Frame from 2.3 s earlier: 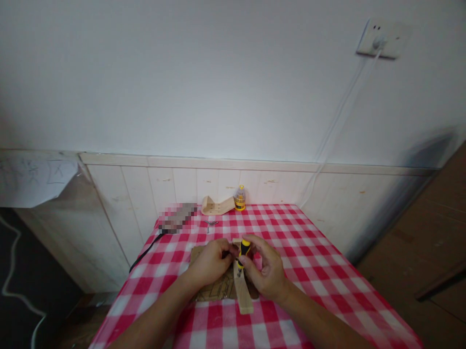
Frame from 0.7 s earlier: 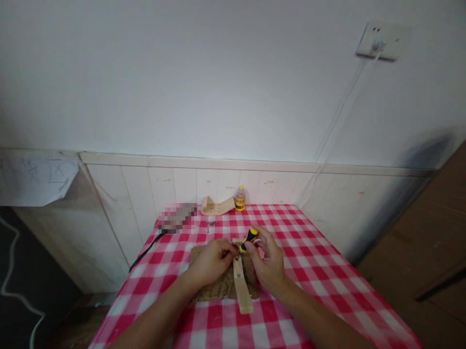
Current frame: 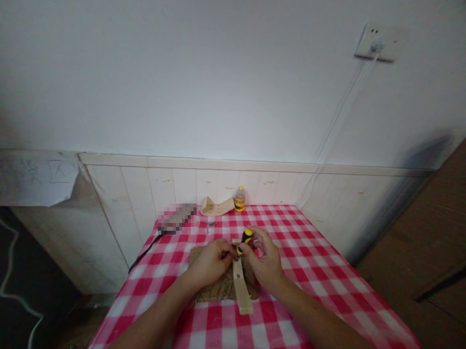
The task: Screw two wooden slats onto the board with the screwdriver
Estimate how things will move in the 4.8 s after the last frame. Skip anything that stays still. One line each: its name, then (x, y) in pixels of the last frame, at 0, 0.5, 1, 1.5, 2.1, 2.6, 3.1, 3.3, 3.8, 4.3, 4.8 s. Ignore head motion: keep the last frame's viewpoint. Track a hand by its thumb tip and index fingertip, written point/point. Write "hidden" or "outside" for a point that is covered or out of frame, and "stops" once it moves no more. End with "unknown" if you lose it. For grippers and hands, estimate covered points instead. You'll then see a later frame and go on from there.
yellow and black screwdriver: (244, 243) (244, 243) (247, 253) (245, 253) (243, 255) (243, 255) (245, 255) (245, 255) (248, 241) (245, 242) (244, 243)
right hand: (244, 242)/(247, 228) (243, 243)/(248, 229) (246, 251)/(250, 235) (248, 254)/(246, 235) (246, 256)/(243, 236) (245, 255)/(244, 238) (245, 255)/(245, 240) (245, 254)/(245, 239) (249, 241)/(251, 226) (248, 242)/(246, 225) (245, 242)/(246, 227)

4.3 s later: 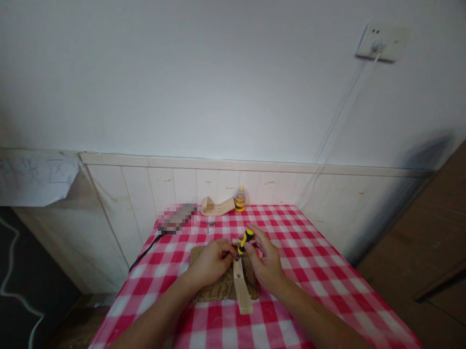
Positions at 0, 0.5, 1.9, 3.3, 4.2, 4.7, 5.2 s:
yellow and black screwdriver: (245, 242) (245, 243) (245, 256) stops
left hand: (232, 254)/(239, 258) (231, 254)/(239, 258) (231, 256)/(243, 263) (229, 257)/(241, 259) (230, 253)/(239, 255) (232, 252)/(239, 254) (235, 259)/(245, 267)
right hand: (248, 243)/(247, 225) (245, 242)/(246, 227) (249, 257)/(245, 237) (244, 255)/(245, 242) (247, 255)/(247, 238) stops

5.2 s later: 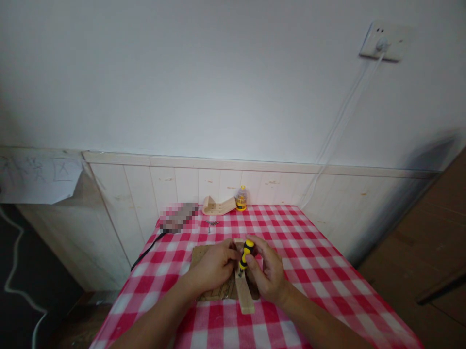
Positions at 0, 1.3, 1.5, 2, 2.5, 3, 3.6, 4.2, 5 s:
yellow and black screwdriver: (245, 255) (251, 249) (253, 245) (251, 245) (247, 244) (246, 243) (246, 243) (246, 244) (247, 253)
left hand: (237, 259)/(247, 266) (231, 250)/(238, 253) (231, 250)/(238, 253) stops
right hand: (249, 255)/(248, 237) (251, 247)/(256, 234) (255, 243)/(258, 230) (255, 245)/(254, 227) (251, 243)/(249, 226) (248, 242)/(249, 228) (248, 242)/(249, 229) (245, 242)/(251, 231) (251, 254)/(250, 236)

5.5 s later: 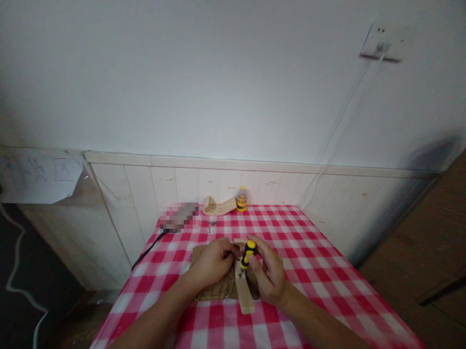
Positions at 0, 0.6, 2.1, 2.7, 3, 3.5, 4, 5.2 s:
yellow and black screwdriver: (248, 255) (247, 254) (247, 255) (249, 243) (247, 242) (243, 245) stops
right hand: (252, 255)/(249, 236) (251, 255)/(249, 237) (243, 252)/(253, 242) (249, 241)/(254, 228) (250, 241)/(249, 223) (245, 244)/(242, 227) stops

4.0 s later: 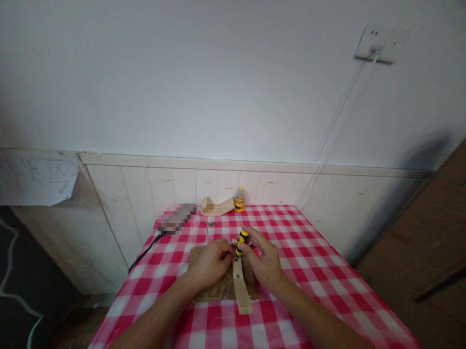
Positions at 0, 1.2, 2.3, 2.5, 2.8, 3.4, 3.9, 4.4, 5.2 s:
yellow and black screwdriver: (241, 244) (242, 245) (249, 250) (249, 249) (250, 248) (250, 247) (246, 243) (242, 245) (242, 244)
left hand: (230, 254)/(239, 258) (230, 254)/(236, 261) (233, 243)/(237, 238) (234, 243)/(236, 240) (234, 243)/(238, 245) (234, 242)/(239, 243) stops
right hand: (242, 243)/(242, 228) (243, 244)/(243, 228) (249, 249)/(250, 232) (248, 249)/(250, 233) (250, 247)/(252, 231) (250, 245)/(253, 230) (248, 243)/(248, 227) stops

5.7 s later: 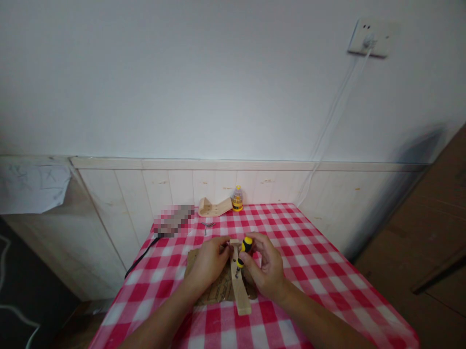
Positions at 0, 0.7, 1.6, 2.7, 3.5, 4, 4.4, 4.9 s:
yellow and black screwdriver: (244, 254) (242, 255) (240, 256) (251, 242) (245, 243) (242, 243) stops
right hand: (244, 252)/(245, 236) (245, 256)/(242, 236) (239, 258)/(239, 241) (249, 240)/(256, 227) (246, 241)/(247, 227) (245, 243)/(241, 223) (242, 243)/(239, 227) (241, 243)/(239, 228)

